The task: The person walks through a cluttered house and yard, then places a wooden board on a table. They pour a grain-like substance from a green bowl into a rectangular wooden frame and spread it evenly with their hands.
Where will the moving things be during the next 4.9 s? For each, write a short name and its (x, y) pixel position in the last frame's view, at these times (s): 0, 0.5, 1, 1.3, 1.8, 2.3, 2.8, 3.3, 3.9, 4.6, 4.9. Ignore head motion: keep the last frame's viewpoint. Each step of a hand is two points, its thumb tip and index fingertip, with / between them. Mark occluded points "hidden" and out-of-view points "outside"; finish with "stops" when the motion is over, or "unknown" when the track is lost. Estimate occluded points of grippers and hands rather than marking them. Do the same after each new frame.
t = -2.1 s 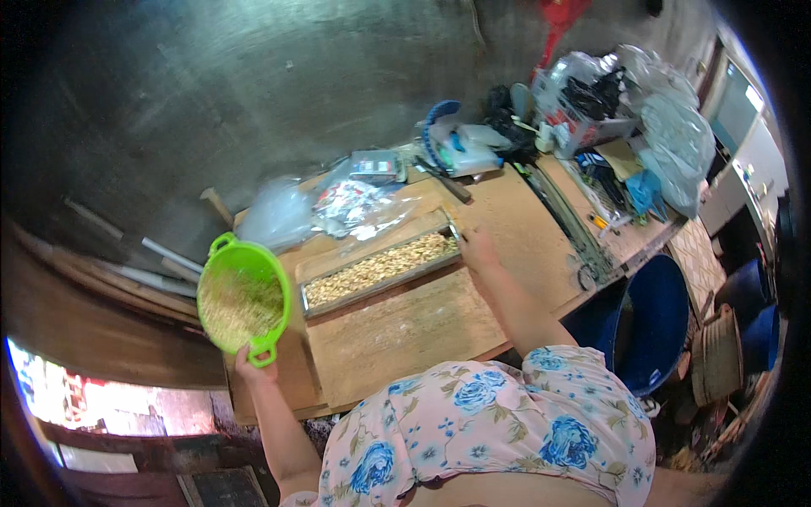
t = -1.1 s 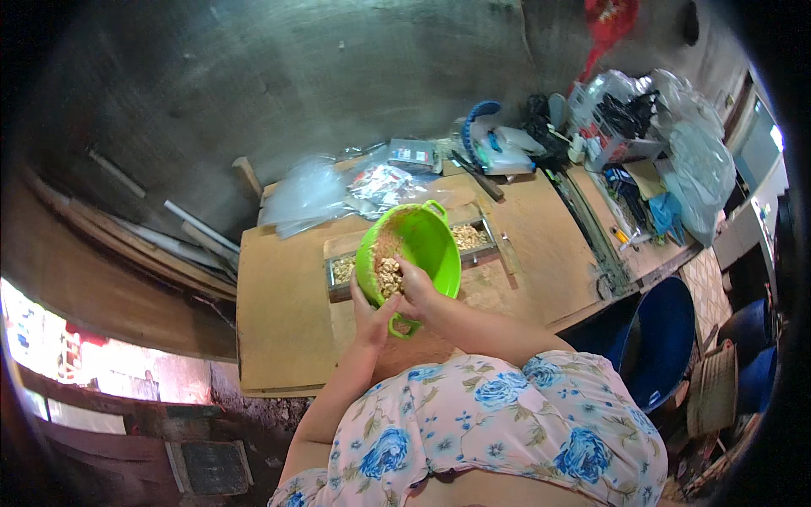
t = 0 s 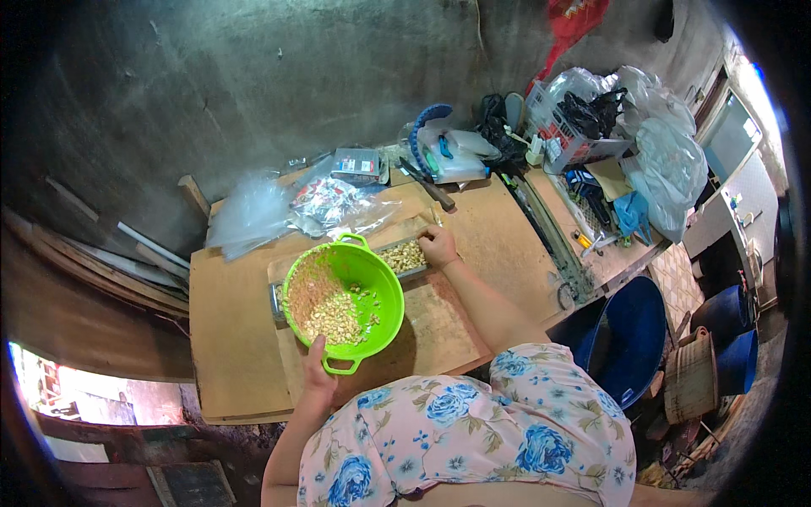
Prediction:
green plastic colander bowl: (342, 302) (342, 299) (342, 301) (342, 302) (345, 302) (348, 302) (336, 320) (323, 325) (334, 321) (329, 322) (308, 324)
left hand: (318, 337)/(319, 321) (319, 336)/(320, 320) (319, 337)/(316, 319) (322, 338)/(314, 319) (325, 338)/(321, 321) (330, 343)/(319, 321) (309, 358)/(314, 347) (298, 362)/(300, 349) (313, 355)/(308, 340) (302, 355)/(309, 343) (278, 358)/(288, 346)
right hand: (422, 236)/(419, 235) (345, 313)/(337, 308) (419, 248)/(409, 244) (435, 241)/(430, 234) (432, 248)/(428, 245) (346, 315)/(346, 311) (308, 366)/(314, 359) (331, 255)/(334, 260) (339, 287)/(336, 283) (317, 324)/(311, 319) (373, 255)/(373, 253)

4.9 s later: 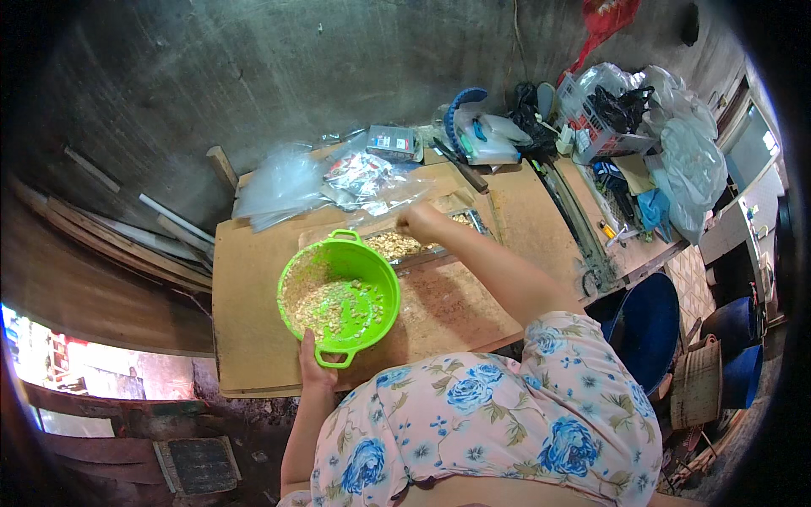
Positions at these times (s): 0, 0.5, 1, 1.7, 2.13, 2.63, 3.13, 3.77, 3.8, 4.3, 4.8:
green plastic colander bowl: (338, 297) (329, 297) (236, 309) (246, 282) stops
flat wooden stick: (498, 223) (498, 223) (498, 223) (498, 223) (520, 234) (443, 270) (472, 257) (478, 252) (481, 252) (480, 251) (423, 278)
left hand: (306, 331)/(315, 319) (296, 339)/(305, 325) (226, 337)/(235, 332) (326, 316)/(305, 297) (343, 294)/(342, 289) stops
right hand: (406, 231)/(405, 229) (319, 301)/(304, 297) (513, 219)/(520, 215) (495, 245)/(501, 241) (514, 256)/(513, 250) (454, 293)/(452, 281) (473, 280)/(473, 271) (480, 272)/(479, 266) (482, 272)/(481, 266) (483, 270)/(481, 263) (428, 298)/(427, 292)

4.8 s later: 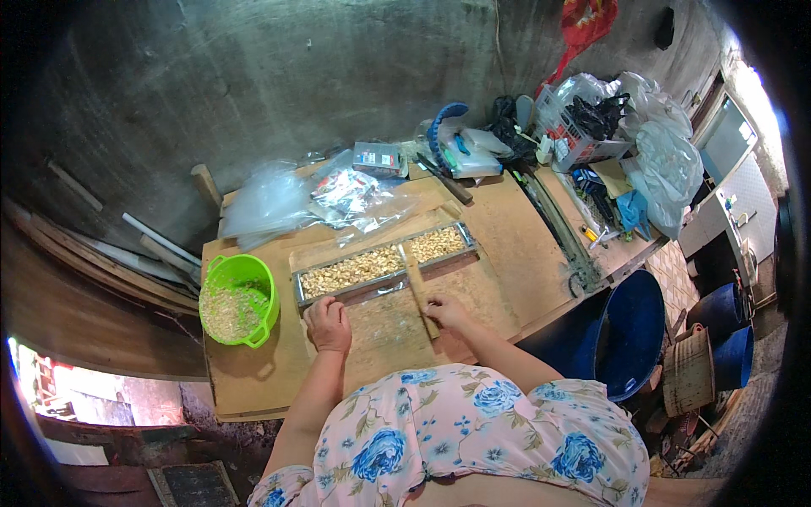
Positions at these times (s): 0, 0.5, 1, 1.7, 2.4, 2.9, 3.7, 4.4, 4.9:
flat wooden stick: (419, 289) (367, 302) (344, 308) (341, 302) (322, 311) (509, 254) (511, 245) stops
left hand: (342, 309)/(341, 307) (326, 308)/(318, 304) (320, 303)/(297, 293) (317, 303)/(296, 289) (310, 305)/(297, 286) (326, 298)/(299, 278) (326, 291)/(300, 279) (346, 286)/(316, 272) (364, 285)/(336, 263)
right hand: (422, 309)/(421, 304) (381, 324)/(379, 318) (367, 328)/(367, 321) (357, 324)/(358, 315) (340, 335)/(341, 327) (504, 273)/(506, 264) (465, 256)/(461, 228) (457, 262)/(448, 234) (445, 270)/(436, 236)

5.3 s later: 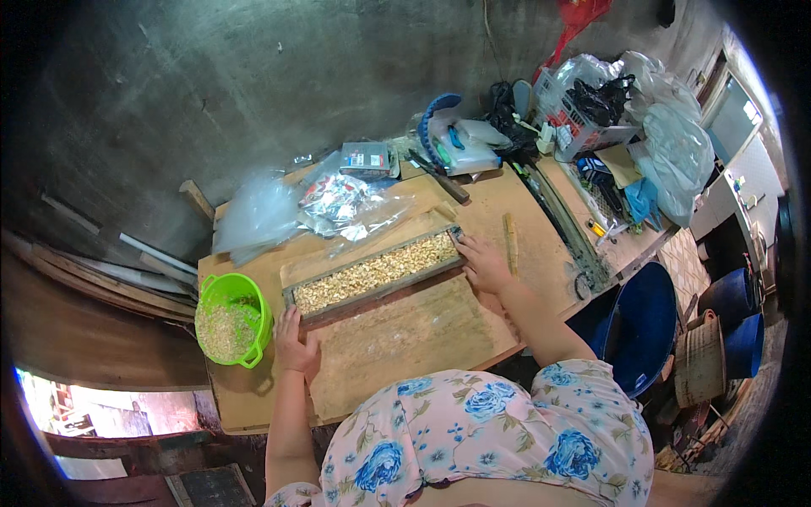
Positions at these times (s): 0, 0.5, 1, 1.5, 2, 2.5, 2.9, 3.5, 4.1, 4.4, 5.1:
left hand: (314, 332)/(299, 310) (300, 304)/(298, 302) (300, 300)/(296, 294) (297, 295)/(291, 268) (296, 298)/(295, 299) (331, 291)/(333, 277) (337, 291)/(339, 288) (298, 300)/(299, 300) (299, 303)/(300, 303) (356, 284)/(351, 261) (364, 283)/(367, 261)
right hand: (470, 269)/(461, 247) (452, 241)/(451, 235) (451, 236)/(450, 222) (448, 231)/(444, 220) (455, 234)/(456, 234) (451, 236)/(450, 230) (445, 245)/(443, 240) (449, 252)/(446, 247) (454, 245)/(454, 244) (449, 252)/(449, 250) (573, 286)/(580, 286)

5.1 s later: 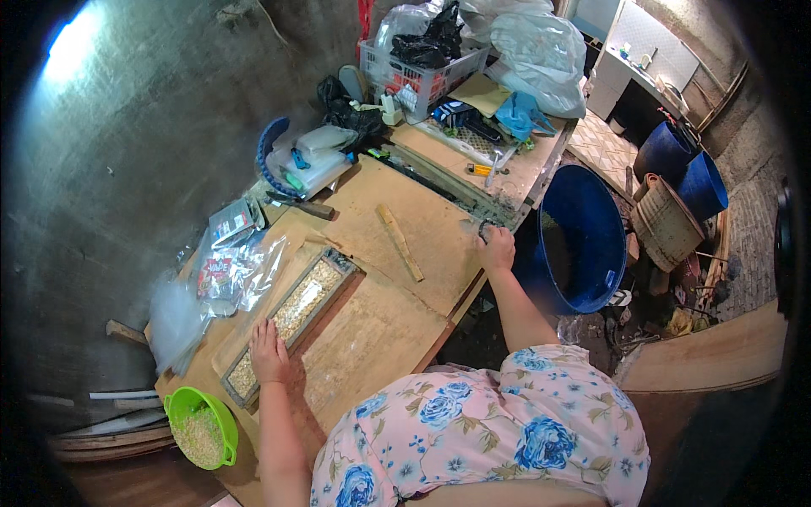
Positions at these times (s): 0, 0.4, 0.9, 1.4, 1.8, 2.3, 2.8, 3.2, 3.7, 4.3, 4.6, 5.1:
small curved black poking tool: (484, 229) (479, 227) (389, 236) (278, 332) (265, 345) (252, 349) (239, 372) (236, 383) (229, 389) (241, 334) (346, 258) (338, 266)
left hand: (280, 341)/(271, 321) (275, 342)/(269, 324) (273, 349)/(272, 340) (275, 346)/(275, 342) (267, 357)/(268, 351) (256, 369)/(257, 364) (245, 385)/(246, 383) (244, 384)/(245, 382) (248, 389)/(247, 385) (249, 390)/(241, 382) (249, 384)/(235, 377) (324, 310)/(303, 285)
right hand: (480, 238)/(488, 234) (492, 232)/(494, 232) (412, 240)/(406, 231) (301, 323)/(299, 320) (288, 335)/(283, 330) (281, 340)/(273, 335) (260, 360)/(257, 356) (259, 366)/(254, 364) (255, 372)/(248, 370) (265, 324)/(259, 315) (360, 256)/(359, 246) (354, 271)/(352, 264)

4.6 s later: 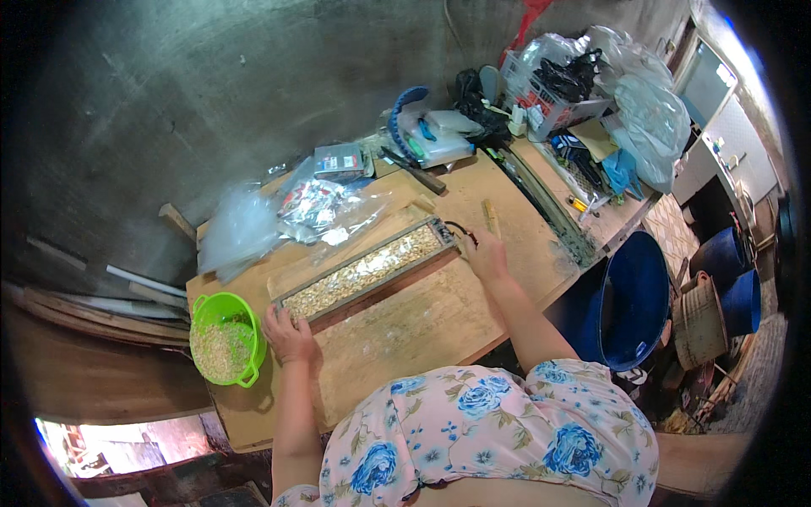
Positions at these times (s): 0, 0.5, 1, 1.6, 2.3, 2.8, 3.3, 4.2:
rectangular mold frame: (365, 274) (365, 274) (365, 274) (365, 274) (365, 274) (365, 274) (361, 273) (352, 257)
small curved black poking tool: (463, 229) (442, 236) (433, 243) (409, 253) (561, 249) (563, 253) (566, 262) (566, 262)
left hand: (301, 316)/(289, 304) (406, 273)/(395, 242) (391, 287)/(375, 256) (389, 291)/(372, 259) (386, 291)/(371, 258) (304, 341)/(269, 325) (305, 329)/(277, 315) (297, 312)/(269, 299)
right hand: (465, 235)/(466, 226) (448, 248)/(447, 241) (442, 255)/(441, 247) (420, 261)/(417, 255) (557, 261)/(562, 253) (558, 263)/(561, 260) (444, 260)/(447, 231) (436, 242)/(435, 212)

